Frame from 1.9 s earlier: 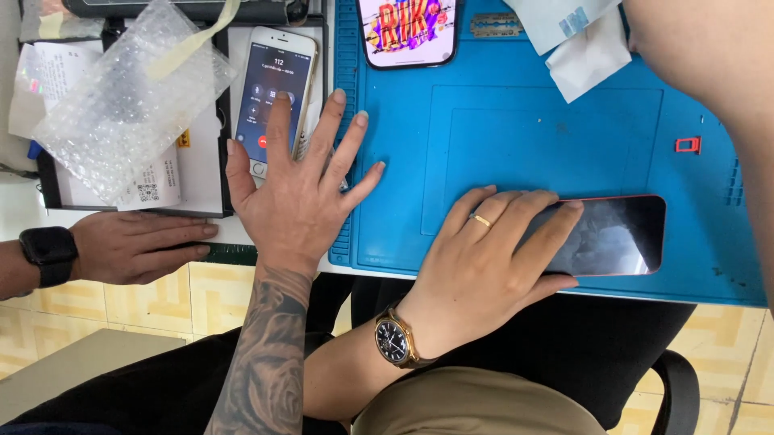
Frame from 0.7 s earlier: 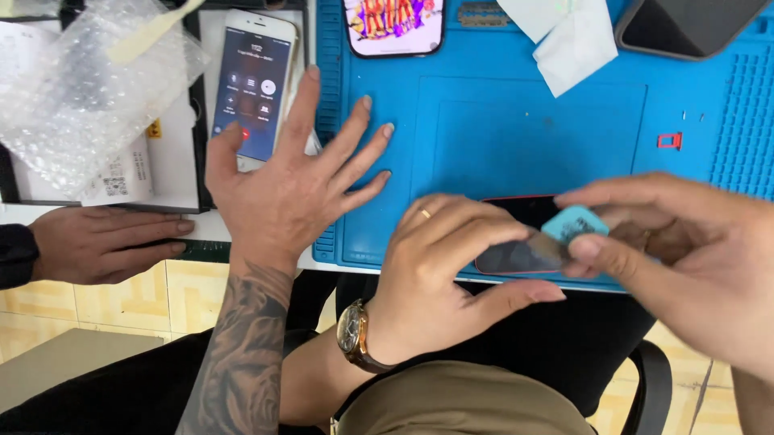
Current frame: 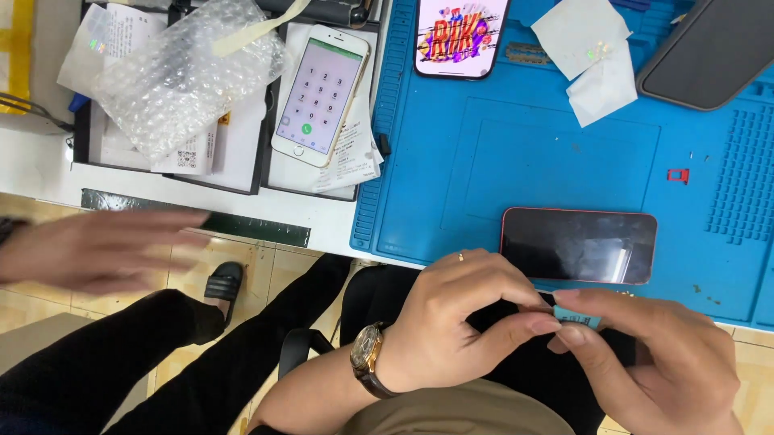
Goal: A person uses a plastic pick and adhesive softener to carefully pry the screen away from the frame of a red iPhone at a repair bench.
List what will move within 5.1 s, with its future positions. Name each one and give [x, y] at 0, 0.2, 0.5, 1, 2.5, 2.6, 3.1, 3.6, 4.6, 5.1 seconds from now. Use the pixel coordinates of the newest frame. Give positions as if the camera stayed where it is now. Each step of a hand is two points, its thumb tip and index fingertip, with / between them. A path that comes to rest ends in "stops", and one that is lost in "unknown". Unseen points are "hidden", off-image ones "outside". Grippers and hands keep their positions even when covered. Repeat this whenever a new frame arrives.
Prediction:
teal pry pick with metal blade: [573, 313] [574, 316] [590, 310] [567, 321] [746, 261] [720, 225] [647, 206] [632, 211] [605, 219] [644, 221]
left hand: [550, 318]/[542, 312] [553, 319]/[540, 315] [559, 317]/[544, 312] [536, 304]/[526, 304] [589, 294]/[571, 303] [582, 284]/[568, 285] [573, 274]/[558, 240] [565, 280]/[554, 239] [535, 272]/[533, 245] [535, 274]/[528, 222]
right hand: [565, 324]/[568, 293] [570, 323]/[584, 290] [578, 316]/[596, 278] [550, 325]/[558, 289] [713, 265]/[696, 259] [686, 237]/[676, 215] [623, 220]/[619, 198] [624, 218]/[619, 199] [623, 232]/[613, 204] [659, 239]/[651, 214]

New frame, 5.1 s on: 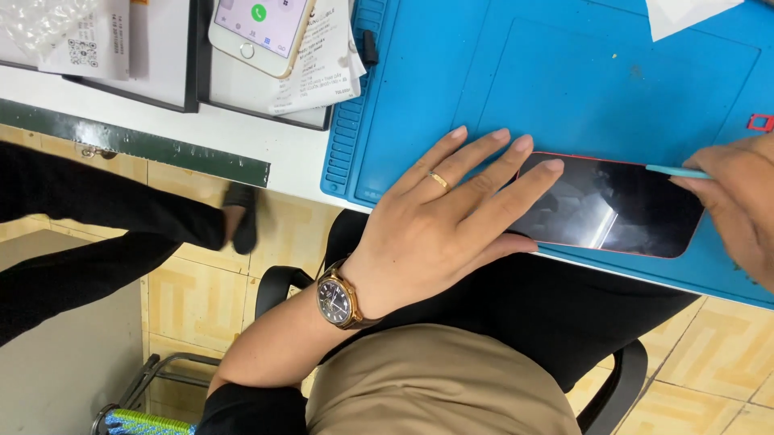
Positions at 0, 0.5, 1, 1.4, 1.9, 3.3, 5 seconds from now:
teal pry pick with metal blade: [677, 172] [667, 175] [636, 177] [631, 164] stops
left hand: [541, 234]/[548, 168] [540, 222]/[552, 166] [513, 230]/[489, 136] [343, 105]/outside [327, 93]/outside [352, 67]/outside [404, 130]/[354, 50]
right hand: [683, 192]/[681, 162] [677, 187]/[675, 174] [630, 183]/[636, 177] [633, 205]/[653, 155] [646, 217]/[662, 164] [617, 214]/[643, 154] unknown

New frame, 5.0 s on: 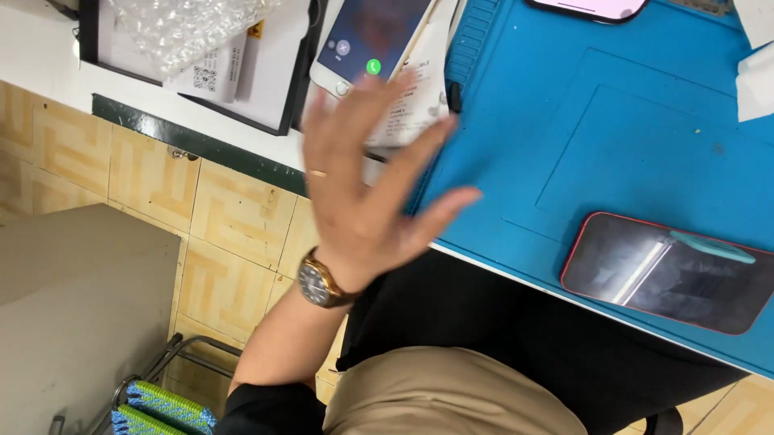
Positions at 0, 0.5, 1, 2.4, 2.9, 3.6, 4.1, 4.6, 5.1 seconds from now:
red iPhone: [669, 273] [669, 273] [669, 273] [679, 310] [658, 278] [653, 276] stops
teal pry pick with metal blade: [712, 248] [712, 248] [712, 248] [710, 340] [687, 249] stops
left hand: [485, 190]/[450, 115] [375, 136]/[331, 30] [609, 334]/[618, 240] [621, 294]/[661, 269] [637, 307]/[652, 219] [636, 308]/[654, 216] [636, 310]/[652, 216] stops

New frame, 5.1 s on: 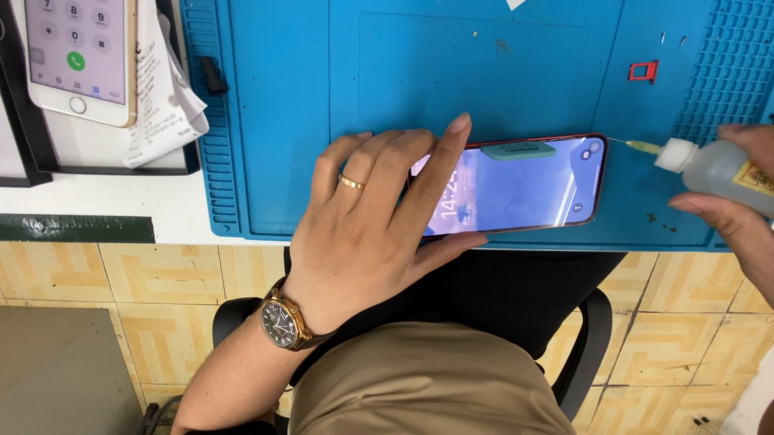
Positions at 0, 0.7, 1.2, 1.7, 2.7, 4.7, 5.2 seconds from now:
red iPhone: [503, 185] [502, 183] [502, 183] [502, 183] [502, 183] [502, 183] [502, 145]
teal pry pick with metal blade: [518, 150] [518, 150] [518, 150] [518, 150] [518, 150] [518, 150] [508, 92]
needle-tip squeeze bottle: [728, 173] [716, 204] [699, 248] [678, 254] [537, 253] [694, 213] hidden
left hand: [495, 227]/[459, 127] [498, 236]/[455, 124] [402, 367]/[351, 165] [373, 390]/[327, 186] [236, 224]/[150, 215] [446, 278]/[453, 224] [576, 330]/[629, 230]
right hand: [671, 199]/[701, 146] [666, 226]/[699, 168] [773, 242]/[718, 228] [650, 290]/[665, 215] [519, 291]/[526, 210] [616, 234]/[650, 183] unknown

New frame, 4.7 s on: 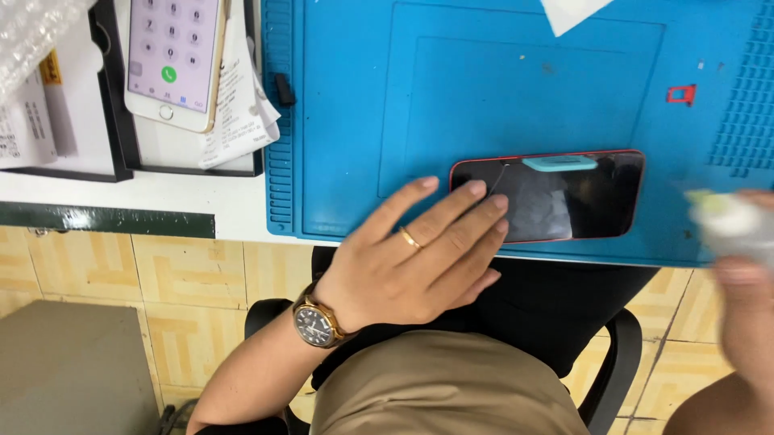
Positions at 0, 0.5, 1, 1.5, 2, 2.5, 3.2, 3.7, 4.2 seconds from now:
red iPhone: [547, 197] [546, 156] [554, 182] [553, 185] [563, 180] [567, 190] [548, 176] stops
teal pry pick with metal blade: [560, 163] [554, 105] [562, 129] [561, 136] [562, 133] [565, 156] [571, 167] [566, 163] [561, 155]
left hand: [499, 273]/[504, 224] [618, 337]/[677, 237] [608, 364]/[622, 258] [635, 361]/[637, 265] [574, 292]/[543, 140] [562, 246]/[511, 142] [529, 201]/[491, 140] [527, 197]/[489, 140] [530, 205]/[492, 140]

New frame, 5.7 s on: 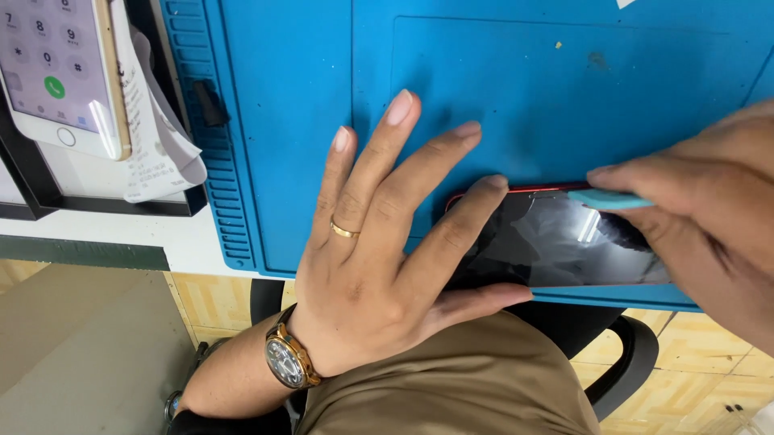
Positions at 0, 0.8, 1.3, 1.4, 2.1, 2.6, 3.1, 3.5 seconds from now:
red iPhone: [565, 236] [570, 229] [570, 231] [569, 231] [568, 250] [554, 249] [571, 232] [574, 228]
teal pry pick with metal blade: [610, 198] [617, 178] [614, 172] [614, 170] [599, 214] [656, 199] [644, 185] [638, 180]
left hand: [537, 301]/[495, 190] [540, 290]/[498, 187] [541, 292]/[497, 189] [540, 292]/[496, 188] [538, 312]/[496, 194] [523, 313]/[486, 194] [540, 289]/[498, 186] [543, 285]/[497, 186]
right hand: [624, 207]/[593, 175] [603, 199]/[589, 167] [592, 188]/[599, 160] [594, 188]/[597, 156] [627, 259]/[623, 189] [666, 176]/[686, 200] [639, 197]/[628, 187] [627, 200]/[625, 189]

